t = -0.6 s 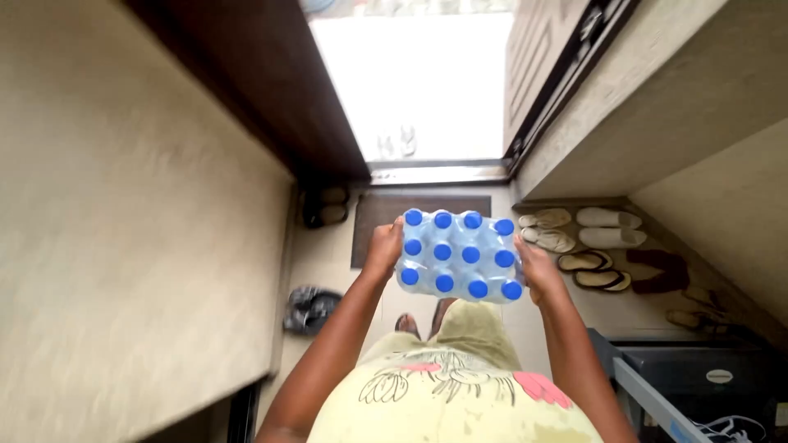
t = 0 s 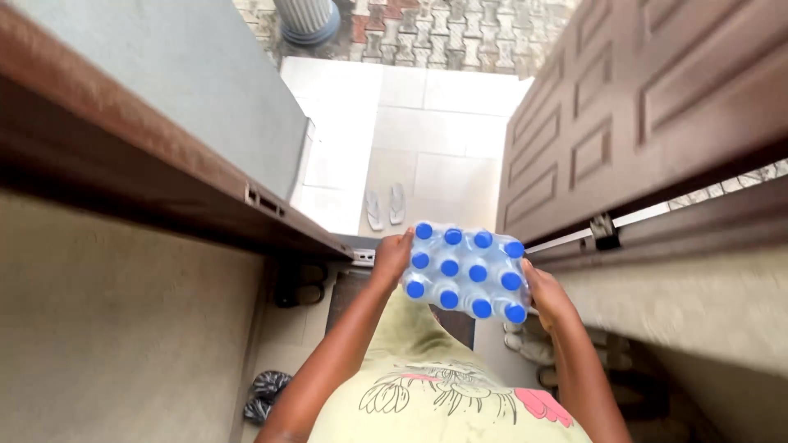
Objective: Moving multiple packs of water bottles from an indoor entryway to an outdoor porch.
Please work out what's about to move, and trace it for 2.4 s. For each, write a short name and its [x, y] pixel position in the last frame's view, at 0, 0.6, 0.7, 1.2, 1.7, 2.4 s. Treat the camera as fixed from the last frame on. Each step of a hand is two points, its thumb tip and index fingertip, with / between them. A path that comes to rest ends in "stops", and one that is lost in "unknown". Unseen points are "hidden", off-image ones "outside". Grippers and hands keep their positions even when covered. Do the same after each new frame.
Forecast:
shrink-wrapped pack of blue-capped water bottles: [465, 272] [441, 113] [441, 97] [447, 63] [440, 80] [443, 83]
left hand: [409, 227]/[409, 252] [400, 76]/[396, 100] [402, 60]/[395, 82] [419, 47]/[415, 59] [418, 79]/[416, 87] [428, 86]/[425, 89]
right hand: [525, 260]/[510, 270] [488, 111]/[481, 126] [484, 96]/[479, 112] [472, 58]/[472, 73] [455, 75]/[456, 80] [459, 85]/[462, 87]

